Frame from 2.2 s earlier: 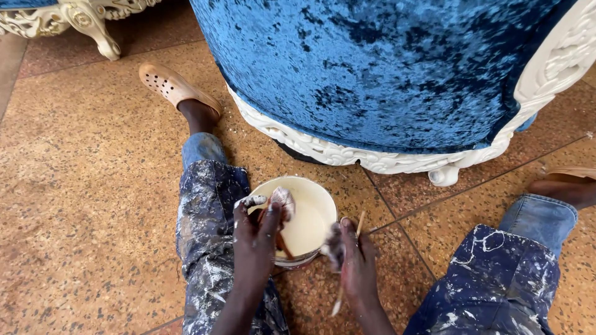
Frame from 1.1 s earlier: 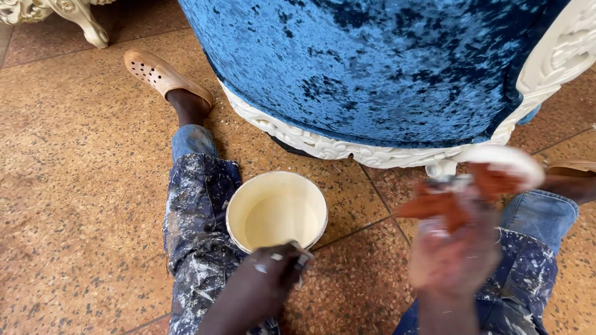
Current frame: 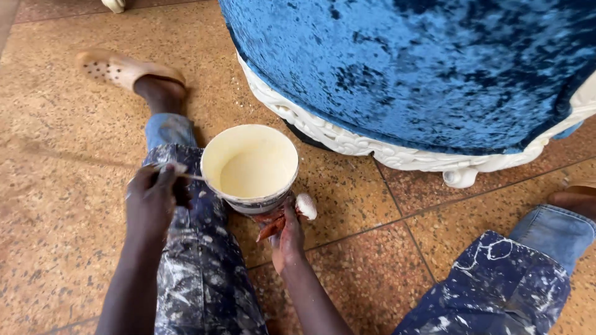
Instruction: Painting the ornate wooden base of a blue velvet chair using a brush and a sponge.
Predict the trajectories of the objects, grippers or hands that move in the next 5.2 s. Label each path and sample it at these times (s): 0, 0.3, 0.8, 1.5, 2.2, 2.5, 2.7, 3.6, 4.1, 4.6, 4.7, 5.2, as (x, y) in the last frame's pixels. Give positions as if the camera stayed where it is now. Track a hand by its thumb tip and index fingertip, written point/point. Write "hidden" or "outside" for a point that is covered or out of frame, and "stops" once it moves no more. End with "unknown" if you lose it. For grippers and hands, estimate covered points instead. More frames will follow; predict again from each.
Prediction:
thin wooden paintbrush: (126, 166) (183, 198) (307, 174) (335, 178) (350, 181) (337, 173) (338, 176) (371, 191) (311, 168) (323, 167) (328, 170) (328, 180)
pink-white sponge with orange cloth: (298, 212) (340, 219) (390, 247) (388, 243) (395, 240) (399, 237) stops
left hand: (177, 169)/(181, 175) (219, 181)/(226, 188) (337, 162)/(342, 159) (355, 158)/(353, 154) (358, 160)/(358, 156) (358, 156)/(356, 154) (364, 161)/(362, 158) (367, 170)/(369, 147) (339, 153)/(345, 148) (353, 154)/(352, 145) (358, 154)/(358, 147) (356, 162)/(356, 153)
right hand: (286, 203)/(280, 201) (324, 203)/(317, 219) (354, 229)/(378, 218) (364, 230)/(373, 222) (372, 216)/(368, 208) (380, 215)/(371, 208) (381, 215)/(373, 207) (377, 214)/(377, 205) (379, 214)/(381, 205) (384, 216)/(374, 208) stops

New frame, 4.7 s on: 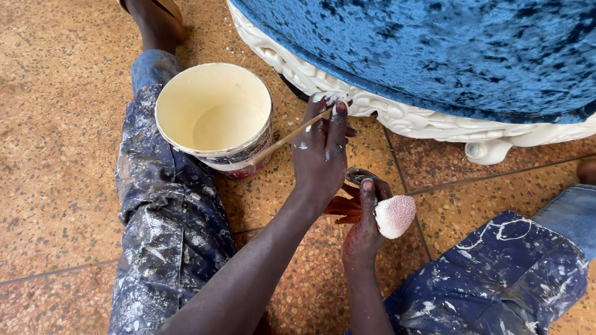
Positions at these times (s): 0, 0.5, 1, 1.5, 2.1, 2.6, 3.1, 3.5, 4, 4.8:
thin wooden paintbrush: (305, 126) (304, 138) (286, 142) (293, 143) (295, 139) (296, 137) (334, 135) (302, 112) (287, 106) (288, 95)
pink-white sponge with orange cloth: (386, 215) (389, 214) (385, 215) (382, 212) (385, 214) (380, 214) (381, 215) (379, 217) (355, 191) (355, 187)
left hand: (343, 107)/(346, 100) (339, 117)/(342, 106) (315, 122)/(317, 118) (318, 124)/(317, 119) (319, 120)/(321, 119) (321, 113)/(324, 109) (335, 125)/(330, 95) (327, 96)/(326, 93) (303, 91)/(309, 84) (305, 83)/(317, 84)
right hand: (371, 186)/(360, 176) (372, 187)/(362, 176) (367, 188)/(359, 180) (364, 186)/(356, 179) (366, 188)/(357, 181) (363, 188)/(354, 180) (363, 189)/(355, 182) (360, 191)/(352, 184) (329, 165)/(331, 160) (332, 167)/(334, 160)

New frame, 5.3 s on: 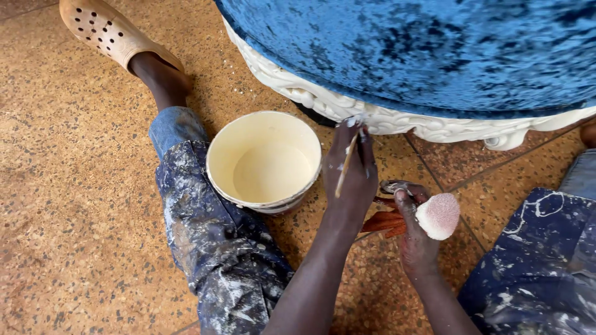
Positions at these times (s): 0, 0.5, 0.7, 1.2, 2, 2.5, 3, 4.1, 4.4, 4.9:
thin wooden paintbrush: (351, 149) (366, 160) (376, 167) (367, 156) (344, 164) (369, 178) (326, 168) (219, 144) (253, 138) (98, 162)
pink-white sponge with orange cloth: (428, 218) (433, 218) (435, 218) (441, 219) (428, 213) (429, 212) (429, 216) (389, 205) (347, 213) (331, 226)
left hand: (364, 133)/(364, 126) (369, 149)/(370, 124) (362, 157)/(369, 126) (367, 146)/(365, 121) (365, 146)/(366, 128) (384, 155)/(382, 142) (348, 143)/(361, 126) (263, 146)/(271, 160) (264, 155)/(259, 157) (137, 154)/(152, 156)
right hand: (401, 197)/(396, 191) (401, 191)/(402, 181) (408, 195)/(402, 187) (415, 198)/(408, 191) (404, 195)/(395, 187) (405, 194)/(396, 187) (404, 196)/(395, 189) (362, 190)/(359, 181) (311, 195)/(316, 178) (305, 214)/(305, 195)

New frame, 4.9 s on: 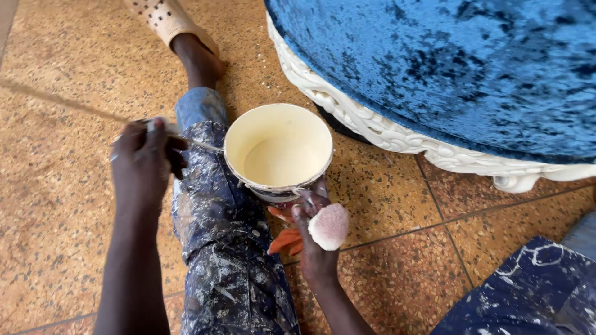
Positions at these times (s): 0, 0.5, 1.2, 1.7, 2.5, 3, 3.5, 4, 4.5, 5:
thin wooden paintbrush: (121, 121) (265, 172) (331, 178) (355, 178) (326, 158) (370, 187) (327, 171) (332, 176) (338, 181) (348, 187)
pink-white sponge with orange cloth: (321, 229) (363, 206) (413, 223) (419, 235) (412, 233) (416, 234) (415, 236) (423, 236) stops
white plastic paint bucket: (278, 154) (267, 140) stops
left hand: (157, 121)/(170, 127) (264, 165)/(278, 161) (350, 161)/(355, 155) (370, 159)/(370, 154) (351, 149)/(361, 146) (374, 168)/(370, 151) (339, 158)/(353, 147) (346, 164)/(358, 158) (358, 165)/(370, 161) (368, 173)/(373, 169)
right hand: (298, 211)/(302, 194) (346, 193)/(337, 185) (382, 197)/(392, 186) (392, 216)/(387, 202) (386, 215)/(382, 202) (390, 215)/(387, 199) (390, 218)/(386, 205) (398, 217)/(398, 203) (398, 215)/(396, 202) (401, 215)/(401, 202)

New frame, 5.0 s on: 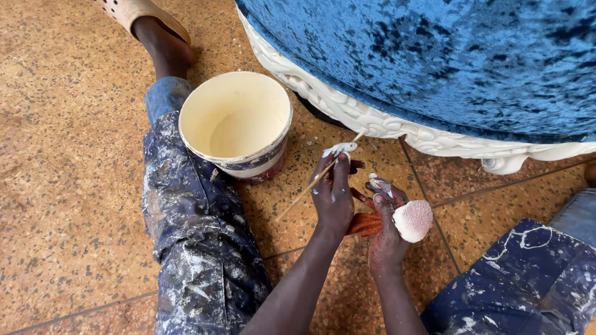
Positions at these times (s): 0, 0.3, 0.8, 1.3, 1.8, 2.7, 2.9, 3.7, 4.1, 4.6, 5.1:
thin wooden paintbrush: (322, 174) (332, 177) (331, 179) (328, 177) (312, 176) (179, 69) (114, 92) (258, 140) (264, 126) (273, 134) (277, 136)
pink-white sponge with orange cloth: (404, 221) (411, 225) (407, 224) (407, 224) (398, 222) (306, 183) (303, 182) (359, 216) (365, 212) (374, 211) (374, 210)
left hand: (343, 158)/(349, 154) (353, 159)/(359, 157) (352, 160)/(356, 155) (350, 158)/(356, 154) (334, 163)/(340, 162) (203, 94)/(209, 99) (148, 95)/(163, 108) (285, 120)/(298, 119) (285, 107)/(297, 104) (296, 116)/(306, 115) (297, 116)/(309, 111)
right hand: (379, 202)/(380, 187) (384, 203)/(385, 189) (382, 203)/(383, 188) (383, 203)/(383, 189) (372, 203)/(374, 187) (268, 167)/(284, 152) (266, 167)/(284, 151) (324, 188)/(338, 171) (326, 183)/(341, 167) (339, 183)/(351, 170) (339, 183)/(348, 169)

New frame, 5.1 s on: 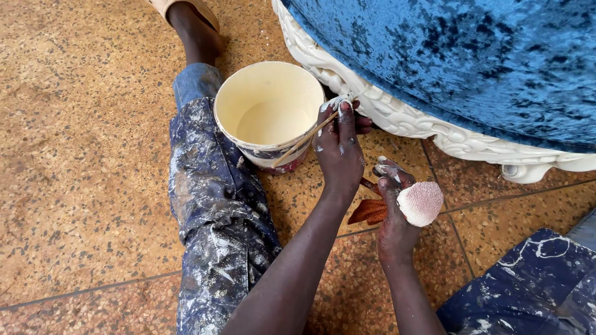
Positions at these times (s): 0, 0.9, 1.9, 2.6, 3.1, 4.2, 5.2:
thin wooden paintbrush: (321, 126) (337, 115) (326, 135) (344, 137) (338, 133) (331, 128) (346, 138)
pink-white sponge with orange cloth: (412, 205) (401, 203) (406, 205) (404, 204) (404, 204) (404, 205) (400, 208)
left hand: (345, 106)/(356, 103) (359, 109)/(358, 97) (352, 114)/(355, 103) (356, 115)/(357, 93) (357, 113)/(359, 94) (357, 108)/(355, 103) (354, 114)/(356, 103)
right hand: (379, 176)/(386, 164) (369, 176)/(383, 161) (374, 176)/(383, 160) (372, 175)/(384, 158) (372, 174)/(384, 160) (366, 180)/(384, 161) (367, 180)/(380, 164)

